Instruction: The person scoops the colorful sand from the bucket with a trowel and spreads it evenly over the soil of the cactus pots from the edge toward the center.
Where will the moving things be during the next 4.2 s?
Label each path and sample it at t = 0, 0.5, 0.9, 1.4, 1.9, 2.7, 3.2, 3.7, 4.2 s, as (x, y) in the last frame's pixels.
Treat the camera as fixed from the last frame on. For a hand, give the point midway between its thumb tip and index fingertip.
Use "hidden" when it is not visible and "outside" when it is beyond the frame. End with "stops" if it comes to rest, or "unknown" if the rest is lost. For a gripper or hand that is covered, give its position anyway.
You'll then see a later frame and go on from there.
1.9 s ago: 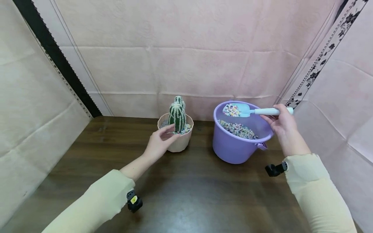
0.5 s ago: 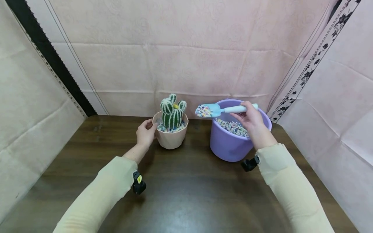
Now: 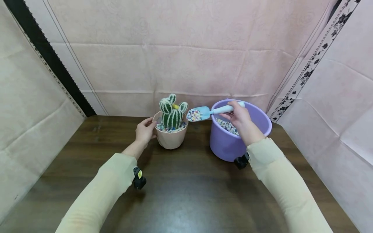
light blue plastic trowel: (214, 111) (208, 110) (206, 109) (206, 108) (206, 107) (203, 103) (204, 103) (221, 97) (253, 96)
left hand: (154, 119) (154, 119) (154, 118) (155, 124) (155, 124) (155, 125) (154, 122) (152, 119) (168, 121)
right hand: (228, 103) (221, 100) (217, 99) (216, 98) (216, 97) (210, 95) (211, 94) (233, 88) (269, 85)

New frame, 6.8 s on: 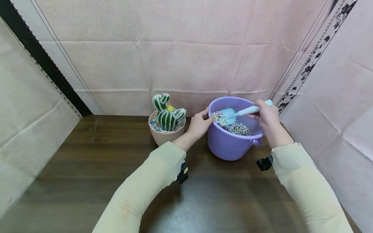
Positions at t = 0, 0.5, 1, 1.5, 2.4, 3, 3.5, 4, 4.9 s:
light blue plastic trowel: (241, 113) (243, 111) (250, 110) (253, 112) (251, 107) (247, 105) (239, 105) (227, 106) (210, 108)
left hand: (210, 111) (210, 111) (210, 111) (210, 112) (169, 120) (149, 122) (152, 122) (148, 120) (150, 118)
right hand: (255, 104) (259, 102) (268, 101) (270, 104) (270, 100) (266, 98) (257, 97) (244, 99) (225, 99)

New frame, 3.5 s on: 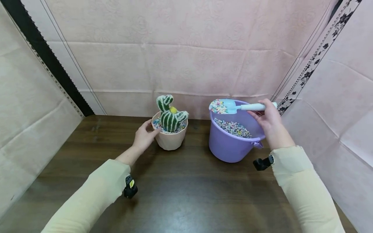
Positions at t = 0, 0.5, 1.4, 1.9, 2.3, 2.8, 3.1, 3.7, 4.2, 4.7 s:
light blue plastic trowel: (241, 107) (229, 108) (212, 110) (206, 110) stops
right hand: (258, 101) (245, 102) (227, 102) (219, 102) (218, 101) (218, 101) (218, 100) (220, 98) (217, 100) (215, 99)

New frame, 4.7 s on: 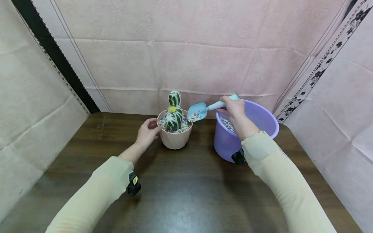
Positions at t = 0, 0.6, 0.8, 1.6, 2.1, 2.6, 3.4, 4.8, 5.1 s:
light blue plastic trowel: (210, 107) (209, 105) (207, 103) (217, 101) (252, 96) (265, 101) (256, 118) (250, 118) (249, 121)
left hand: (158, 122) (157, 120) (157, 120) (156, 120) (168, 124) (180, 128) (217, 113) stops
right hand: (222, 98) (217, 97) (213, 96) (227, 92) (270, 88) (283, 93) (262, 110) (265, 108) (259, 109)

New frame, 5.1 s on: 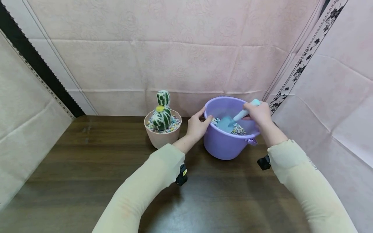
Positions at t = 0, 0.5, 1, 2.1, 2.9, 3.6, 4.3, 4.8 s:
light blue plastic trowel: (236, 118) (233, 116) (240, 111) (238, 102) (220, 104) (204, 107) (200, 107) (198, 108)
left hand: (207, 111) (207, 110) (207, 110) (161, 130) (146, 123) (142, 120) stops
right hand: (245, 106) (247, 106) (254, 103) (254, 95) (236, 97) (217, 97) (213, 94) (210, 95)

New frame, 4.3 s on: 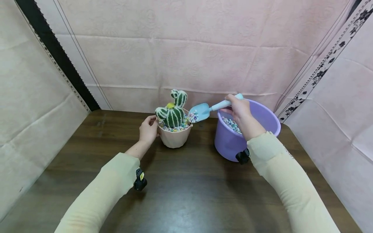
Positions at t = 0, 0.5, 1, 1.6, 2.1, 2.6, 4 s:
light blue plastic trowel: (214, 107) (213, 108) (211, 106) (209, 105) (208, 103) (229, 98) (260, 122)
right hand: (228, 95) (225, 95) (222, 96) (219, 95) (215, 93) (243, 87) (267, 112)

